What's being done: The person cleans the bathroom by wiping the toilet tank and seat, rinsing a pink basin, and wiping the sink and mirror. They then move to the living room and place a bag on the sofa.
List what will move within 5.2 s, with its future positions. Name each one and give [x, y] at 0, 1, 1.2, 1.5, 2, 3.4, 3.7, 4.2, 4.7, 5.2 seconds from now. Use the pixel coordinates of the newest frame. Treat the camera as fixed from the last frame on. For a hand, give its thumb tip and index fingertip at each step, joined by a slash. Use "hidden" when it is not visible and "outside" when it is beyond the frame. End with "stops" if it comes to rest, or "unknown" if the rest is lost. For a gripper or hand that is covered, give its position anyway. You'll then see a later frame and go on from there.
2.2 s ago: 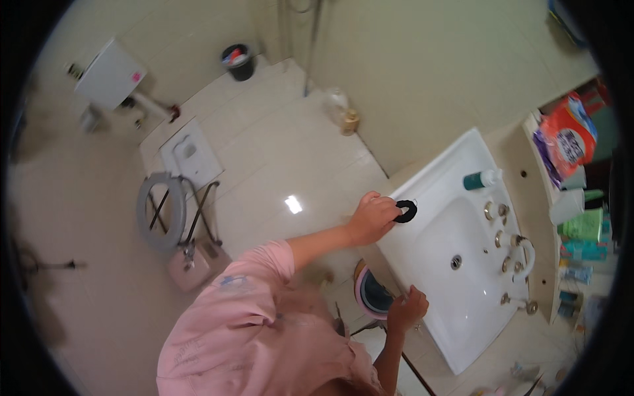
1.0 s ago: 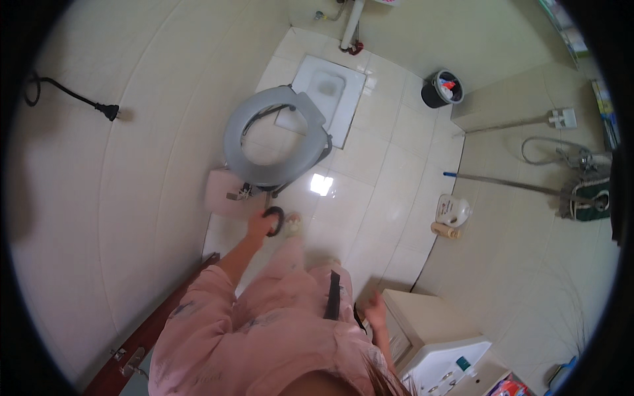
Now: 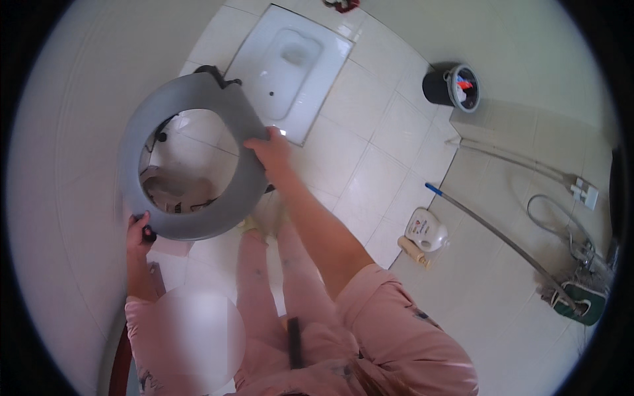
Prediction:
black hair tie: [148, 234] [157, 232] [159, 232] [161, 231] [222, 303] outside outside outside outside outside
grey folding commode chair: [195, 158] [439, 207] [441, 192] stops
bunch of keys with black strap: [165, 224] [165, 224] [165, 224] [174, 218] [212, 295] outside outside outside outside outside
left hand: [147, 211]/[143, 212] [334, 232]/[331, 213] [245, 234]/[230, 222] [181, 230]/[162, 216] [224, 304]/[227, 300] outside outside outside outside outside
right hand: [250, 141]/[263, 132] [392, 224]/[402, 211] [327, 234]/[326, 216] [327, 241]/[323, 230] [246, 292]/[239, 274] outside outside outside outside outside

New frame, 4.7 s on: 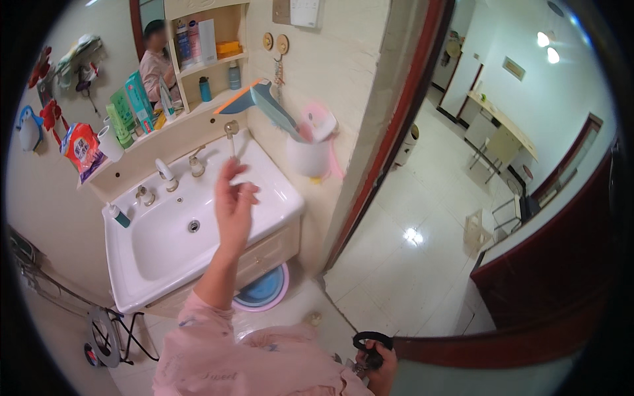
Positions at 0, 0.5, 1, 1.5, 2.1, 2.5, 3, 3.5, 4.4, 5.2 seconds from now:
black hair tie: [372, 342] [388, 287] [405, 280] [400, 263] [423, 275] [404, 298] [381, 317] [379, 320] [352, 312] [388, 304]
bunch of keys with black strap: [367, 362] [392, 308] [409, 299] [407, 281] [422, 299] [404, 317] [380, 331] [380, 332] [353, 325] [386, 321]
light blue comb: [274, 111] [274, 111] [253, 104] [293, 253] [309, 299] [309, 299] [309, 299] [305, 297] [304, 303] [330, 274]
left hand: [252, 187]/[236, 159] [265, 142]/[263, 144] [230, 57]/[236, 75] [269, 68]/[278, 81] [290, 306]/[294, 309] [312, 306]/[311, 290] [298, 308]/[296, 306] [311, 300]/[311, 297] [311, 307]/[311, 307] [341, 278]/[331, 272]
right hand: [382, 346]/[376, 345] [398, 291]/[393, 292] [412, 280]/[410, 281] [404, 265]/[404, 262] [429, 274]/[428, 275] [408, 297]/[407, 299] [385, 316]/[384, 318] [384, 320]/[382, 322] [356, 312]/[354, 313] [392, 304]/[392, 306]

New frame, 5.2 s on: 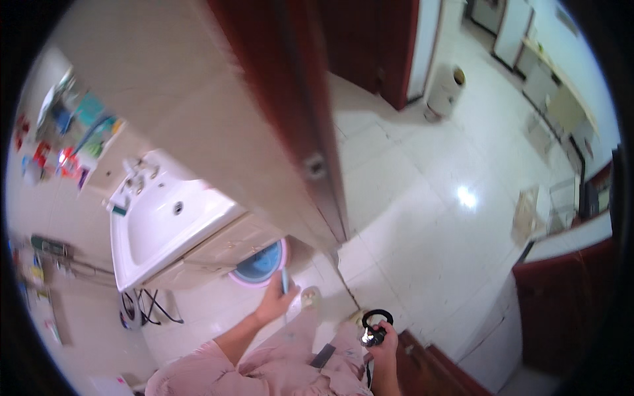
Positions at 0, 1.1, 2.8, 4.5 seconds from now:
black hair tie: [376, 320] [377, 297] [489, 285] [579, 286]
bunch of keys with black strap: [372, 337] [377, 319] [481, 303] [576, 296]
light blue comb: [285, 283] [130, 82] hidden hidden
left hand: [299, 291]/[291, 280] [157, 89]/[154, 84] [156, 190]/[122, 149] [579, 286]/[575, 291]
right hand: [382, 322]/[381, 323] [385, 300]/[380, 305] [492, 287]/[489, 291] [576, 307]/[577, 304]

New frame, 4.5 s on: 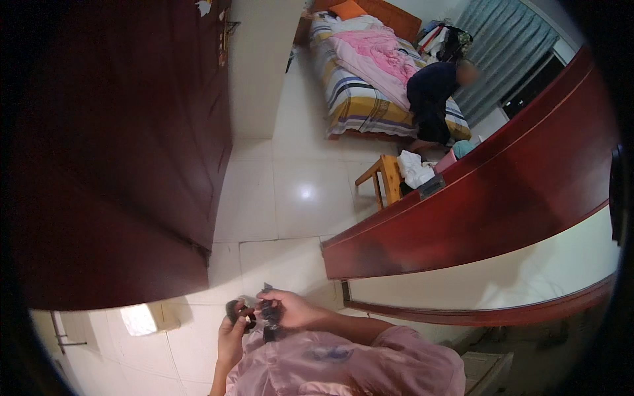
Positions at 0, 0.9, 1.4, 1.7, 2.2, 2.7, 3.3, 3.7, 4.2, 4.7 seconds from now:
black hair tie: [235, 311] [252, 253] [253, 274] [225, 298] [198, 347] [179, 343] [183, 378] outside outside hidden
bunch of keys with black strap: [261, 316] [269, 265] [272, 272] [248, 299] [221, 353] [199, 343] [179, 347] outside outside hidden
left hand: [245, 320]/[244, 307] [257, 259]/[262, 256] [255, 280]/[267, 277] [232, 303]/[235, 294] [201, 352]/[205, 342] [178, 349]/[185, 340] [187, 380]/[174, 367] outside outside outside
right hand: [267, 295]/[262, 299] [278, 253]/[278, 247] [284, 250]/[281, 242] [271, 297]/[259, 284] [241, 354]/[236, 345] [217, 320]/[229, 330] [172, 309]/[192, 323] outside outside unknown

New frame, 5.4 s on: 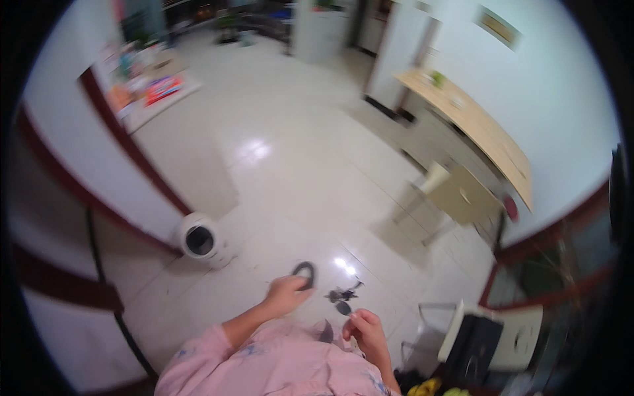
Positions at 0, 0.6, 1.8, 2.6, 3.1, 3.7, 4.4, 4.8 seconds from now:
black hair tie: [303, 276] [329, 249] [190, 308] [170, 240] [137, 195] [139, 260] [199, 315] [201, 309]
bunch of keys with black strap: [343, 297] [345, 241] [214, 308] [190, 235] [159, 202] [163, 258] [212, 307] [211, 300]
red and purple detergent bag: [163, 89] [163, 89] [163, 89] [163, 82] [131, 150] [163, 198] [199, 242] [198, 241]
left hand: [311, 292]/[308, 287] [341, 262]/[333, 256] [192, 307]/[201, 311] [175, 239]/[178, 241] [146, 190]/[146, 191] [144, 254]/[146, 255] [203, 310]/[202, 311] [203, 306]/[203, 306]
right hand: [351, 317]/[349, 326] [340, 232]/[345, 241] [209, 196]/[205, 188] [176, 87]/[181, 70] [154, 148]/[149, 123] [190, 194]/[185, 193] [210, 248]/[210, 246] [209, 246]/[208, 246]

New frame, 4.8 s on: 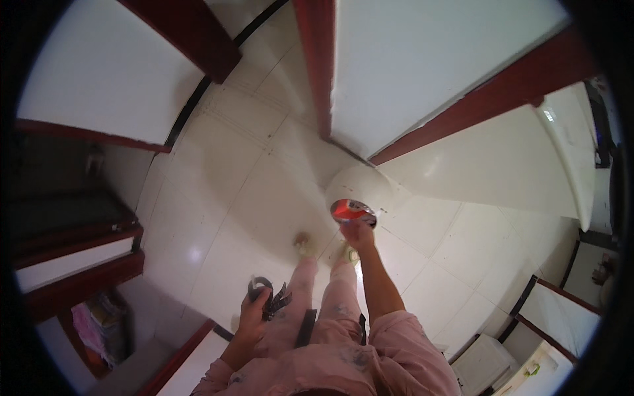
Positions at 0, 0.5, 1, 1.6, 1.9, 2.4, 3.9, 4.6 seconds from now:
black hair tie: [260, 290] [319, 287] [414, 340] [482, 377] [523, 336] [589, 147] [534, 159] [554, 285]
bunch of keys with black strap: [277, 302] [329, 302] [443, 360] outside [496, 370] [540, 303] [562, 289] [560, 280]
left hand: [264, 292]/[265, 290] [325, 302]/[335, 290] [408, 355]/[404, 351] [485, 373]/[489, 370] [529, 331]/[528, 329] [582, 157]/[590, 143] [549, 117]/[542, 109] [562, 258]/[562, 252]
right hand: [351, 220]/[350, 215] [325, 313]/[326, 285] [436, 375]/[442, 356] outside/[473, 387] [499, 375]/[502, 360] [544, 307]/[543, 292] [567, 284]/[564, 275] [557, 283]/[559, 270]

